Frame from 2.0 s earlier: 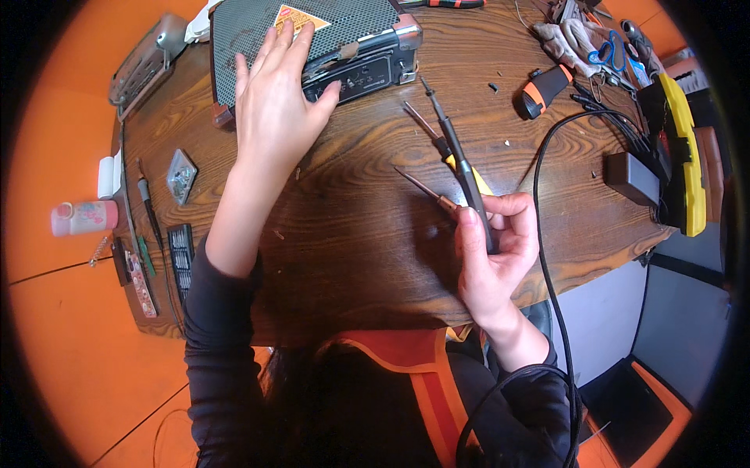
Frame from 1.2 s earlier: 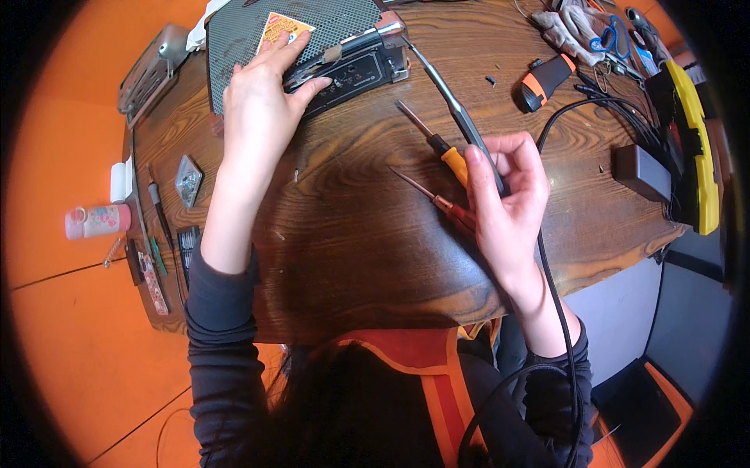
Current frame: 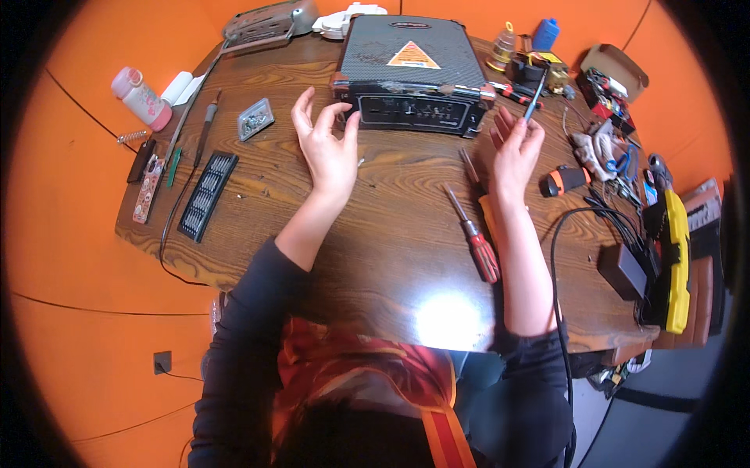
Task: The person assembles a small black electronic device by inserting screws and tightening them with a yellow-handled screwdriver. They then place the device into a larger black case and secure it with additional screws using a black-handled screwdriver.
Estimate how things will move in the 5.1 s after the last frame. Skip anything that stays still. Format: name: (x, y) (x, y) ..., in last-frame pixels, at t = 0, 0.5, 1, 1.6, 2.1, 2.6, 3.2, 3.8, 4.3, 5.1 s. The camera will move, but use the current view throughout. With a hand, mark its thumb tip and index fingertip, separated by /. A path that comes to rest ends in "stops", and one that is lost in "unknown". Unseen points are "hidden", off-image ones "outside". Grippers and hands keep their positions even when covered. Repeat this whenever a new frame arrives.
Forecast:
black precision screwdriver: (530, 111) (517, 112) (514, 108) (513, 110) (504, 121) (445, 163) (452, 166) (443, 163) (428, 156) (431, 151)
left hand: (359, 112)/(347, 102) (371, 111)/(315, 72) (369, 109)/(343, 87) (373, 111)/(344, 95) (395, 122)/(376, 64) (391, 103)/(399, 67) stops
right hand: (521, 119)/(516, 118) (509, 118)/(505, 119) (507, 114)/(504, 115) (507, 114)/(502, 116) (504, 137)/(504, 142) (446, 168)/(440, 177) (452, 171)/(444, 178) (444, 164)/(434, 175) (428, 155)/(420, 166) (437, 137)/(424, 146)

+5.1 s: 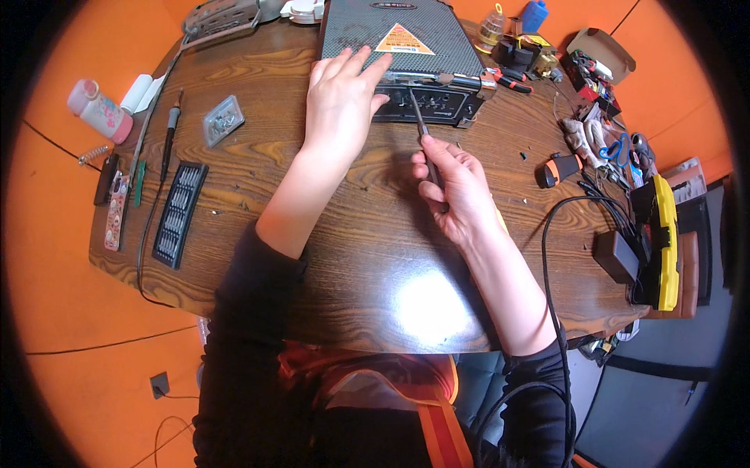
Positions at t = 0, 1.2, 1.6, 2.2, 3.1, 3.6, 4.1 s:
black precision screwdriver: (427, 146) (423, 149) (421, 149) (427, 147) (421, 148) (418, 147) (458, 163)
right hand: (433, 132)/(418, 141) (426, 117)/(405, 128) (423, 117)/(400, 129) (429, 116)/(412, 124) (420, 125)/(405, 130) (422, 129)/(405, 139) (463, 143)/(439, 146)

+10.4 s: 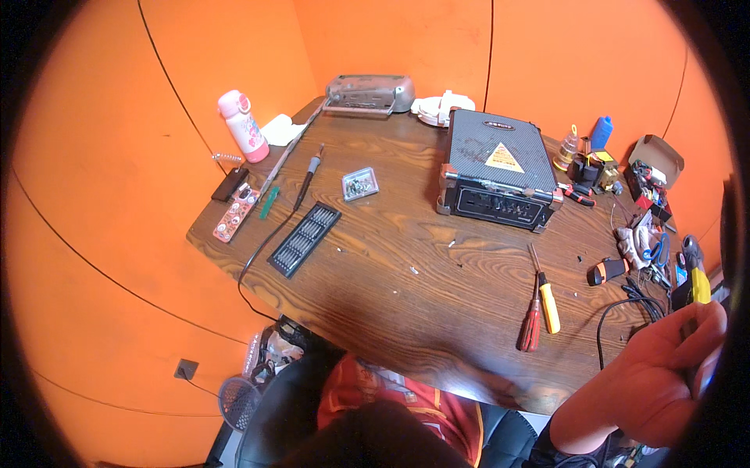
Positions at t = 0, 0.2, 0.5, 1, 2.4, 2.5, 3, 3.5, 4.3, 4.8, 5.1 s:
black precision screwdriver: (691, 345) (689, 372) hidden hidden (521, 246) (520, 246) (515, 244) (514, 245) (529, 244) stops
left hand: outside outside outside (494, 437)/(522, 425) (458, 220)/(462, 184) (458, 219)/(458, 176) unknown

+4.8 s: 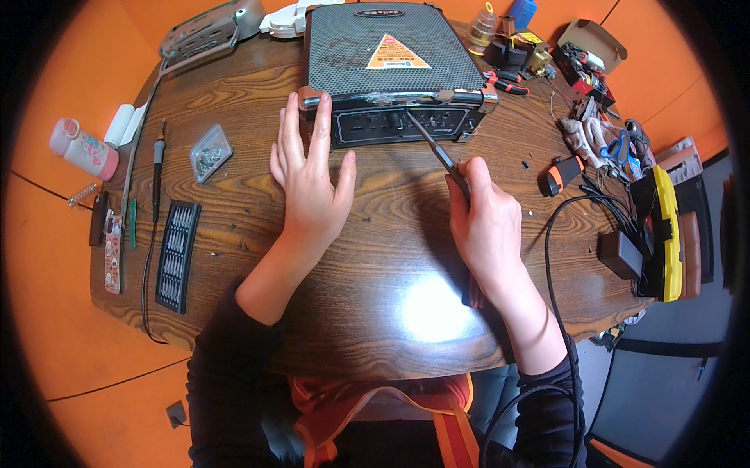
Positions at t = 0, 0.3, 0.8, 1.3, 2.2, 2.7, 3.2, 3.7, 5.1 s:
black precision screwdriver: (454, 170) (456, 168) (453, 167) (427, 176) (415, 176) (414, 171) (419, 176) (425, 172) (408, 203)
right hand: (454, 180)/(466, 180) (455, 177)/(467, 178) (452, 178)/(463, 176) (439, 179)/(416, 200) (410, 208)/(406, 208) (416, 202)/(401, 210) (427, 194)/(402, 209) (443, 182)/(412, 193) (392, 243)/(393, 235)

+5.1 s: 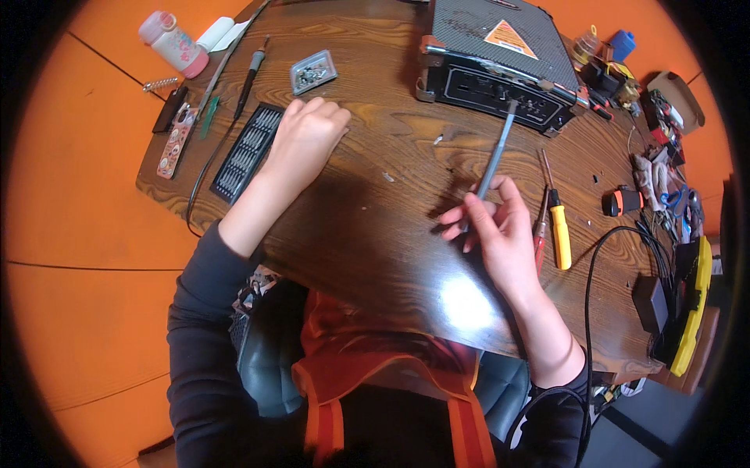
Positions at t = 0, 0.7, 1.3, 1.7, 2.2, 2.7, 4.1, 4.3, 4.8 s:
black precision screwdriver: (492, 166) (443, 175) (454, 170) (512, 163) (533, 160) (542, 155) (561, 164) stops
tiny screw: hidden (392, 108) (445, 96) (531, 106) (559, 109) (564, 106) hidden hidden hidden
left hand: (343, 128)/(344, 126) (378, 109)/(401, 104) (409, 86)/(436, 90) (454, 116)/(466, 106) (451, 126)/(462, 112) (450, 125)/(463, 114) (567, 141)/(568, 155) (567, 143)/(566, 156) (559, 142)/(559, 150)
right hand: (469, 197)/(470, 192) (462, 214)/(460, 192) (457, 214)/(454, 199) (502, 184)/(491, 182) (524, 177)/(510, 173) (534, 172)/(519, 169) (568, 166)/(552, 175) (564, 164)/(551, 171) (577, 170)/(556, 172)

